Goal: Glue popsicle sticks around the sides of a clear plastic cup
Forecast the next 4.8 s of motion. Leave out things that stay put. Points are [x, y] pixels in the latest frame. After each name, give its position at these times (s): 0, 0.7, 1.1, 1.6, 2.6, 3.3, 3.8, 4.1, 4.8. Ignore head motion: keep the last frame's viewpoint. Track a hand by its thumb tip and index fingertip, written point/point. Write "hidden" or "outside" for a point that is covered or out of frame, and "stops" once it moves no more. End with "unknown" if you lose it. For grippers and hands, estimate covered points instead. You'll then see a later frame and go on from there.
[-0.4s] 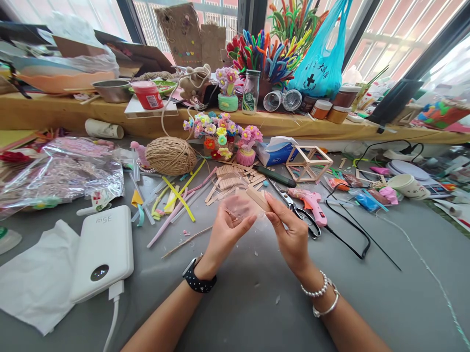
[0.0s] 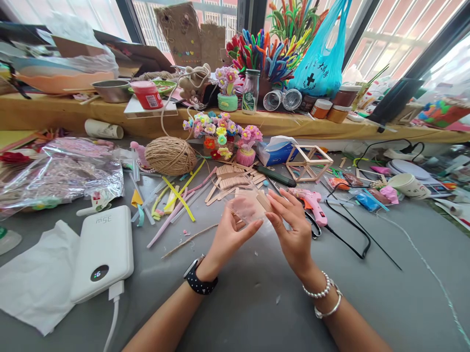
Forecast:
clear plastic cup: [249, 207] [254, 216] [253, 217] [253, 216] [249, 205] [249, 210] [249, 209] stops
single popsicle stick: [265, 203] [273, 218] [272, 220] [269, 217] [270, 216] [263, 216] [264, 215] [264, 215] [260, 199]
left hand: [262, 219]/[248, 199] [259, 221]/[249, 206] [258, 219]/[248, 211] [254, 213]/[246, 210] [253, 225]/[257, 195] [266, 234]/[265, 206] [265, 233]/[265, 206] [266, 233]/[265, 206] [258, 217]/[248, 206]
right hand: [268, 214]/[267, 197] [272, 211]/[273, 220] [271, 212]/[273, 225] [268, 215]/[275, 232] [270, 225]/[274, 206] [270, 225]/[269, 208] [270, 224]/[268, 209] [271, 224]/[268, 208] [263, 222]/[264, 191]

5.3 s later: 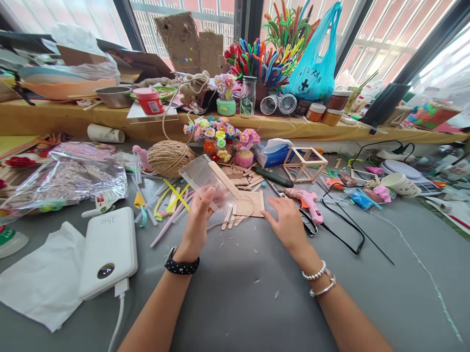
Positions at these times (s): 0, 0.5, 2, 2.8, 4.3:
clear plastic cup: [208, 184] [202, 185] [203, 190] [213, 200] [213, 200]
single popsicle stick: [224, 180] [217, 177] hidden hidden [227, 202]
panel of joined popsicle sticks: [250, 203] [250, 203] [244, 206] [259, 208] [267, 215]
left hand: [212, 188]/[216, 186] [201, 185]/[212, 187] [218, 199]/[193, 177] [218, 197]/[206, 180] [245, 214]/[252, 205]
right hand: [263, 210]/[264, 200] [264, 214]/[259, 209] [248, 199]/[252, 207] [267, 199]/[274, 210] [284, 196]/[276, 197]

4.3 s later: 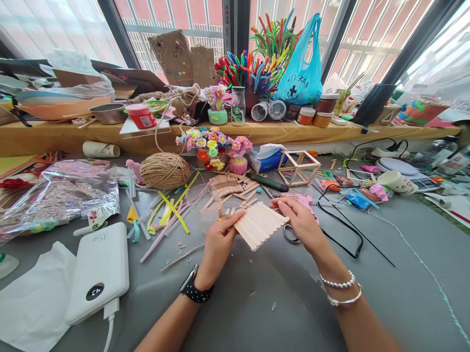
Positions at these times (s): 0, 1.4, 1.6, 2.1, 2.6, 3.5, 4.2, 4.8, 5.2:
panel of joined popsicle sticks: [260, 224] [243, 234] [243, 235] [242, 234] [244, 237] [241, 226] [244, 238] [246, 237] [250, 239]
left hand: [239, 223]/[246, 214] [252, 228]/[247, 219] [253, 228]/[248, 219] [249, 225]/[246, 216] [251, 228]/[249, 218] [250, 229]/[252, 224] [255, 241]/[250, 237] [255, 240]/[252, 234] [247, 237]/[257, 221]
right hand: [277, 203]/[270, 204] [256, 220]/[262, 232] [257, 221]/[264, 234] [254, 225]/[263, 235] [256, 224]/[265, 237] [259, 223]/[254, 220] [268, 218]/[254, 228] [269, 216]/[256, 226] [268, 216]/[258, 220]

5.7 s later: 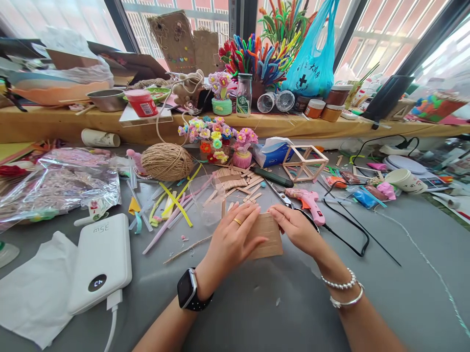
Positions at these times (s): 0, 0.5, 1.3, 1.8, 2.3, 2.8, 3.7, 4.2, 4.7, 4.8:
panel of joined popsicle sticks: [262, 236] [252, 214] [260, 214] stops
left hand: [265, 241]/[261, 212] [249, 229]/[255, 225] [256, 233]/[262, 207] [257, 234]/[262, 208] [255, 235]/[260, 209] [260, 240]/[264, 215] stops
right hand: [270, 210]/[268, 224] [270, 211]/[268, 230] [260, 226]/[258, 235] [261, 227]/[259, 237] [254, 229]/[258, 236] [263, 230]/[261, 237] stops

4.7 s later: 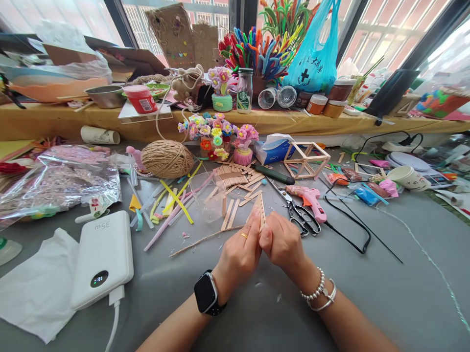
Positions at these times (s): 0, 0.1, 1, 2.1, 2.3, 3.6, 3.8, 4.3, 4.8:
panel of joined popsicle sticks: [261, 212] [261, 212] [258, 209] [251, 204] [251, 200] [249, 207] [246, 210] [252, 216] [250, 215]
left hand: [261, 237]/[262, 211] [261, 237]/[263, 211] [261, 230]/[268, 208] [259, 226]/[258, 201] [255, 224]/[255, 198] [250, 216]/[249, 192] [247, 213]/[245, 190] [253, 218]/[256, 197] [249, 217]/[253, 196]
right hand: [267, 228]/[262, 236] [267, 227]/[261, 236] [273, 216]/[268, 231] [265, 223]/[259, 231] [262, 228]/[258, 237] [264, 227]/[260, 241] [261, 229]/[258, 242] [259, 220]/[255, 225] [260, 219]/[252, 222]

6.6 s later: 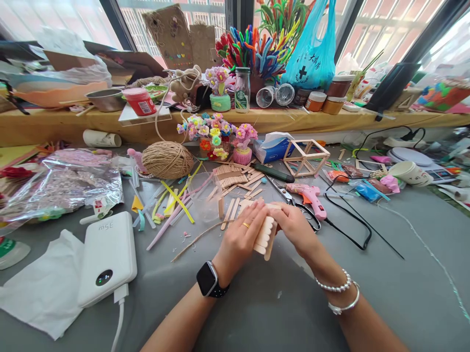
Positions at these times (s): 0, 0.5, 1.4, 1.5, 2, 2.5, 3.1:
panel of joined popsicle sticks: [263, 232] [263, 204] [262, 200] [260, 205] [255, 220] [256, 219] [256, 216]
left hand: [262, 228]/[269, 210] [249, 219]/[233, 191] [249, 211]/[251, 222] [248, 210]/[251, 224] [246, 210]/[253, 227] [260, 216]/[265, 230] [257, 216]/[262, 232]
right hand: [268, 209]/[262, 219] [279, 195]/[278, 194] [261, 223]/[263, 188] [258, 228]/[253, 198] [262, 221]/[247, 217] [262, 213]/[262, 236] [267, 213]/[256, 207]

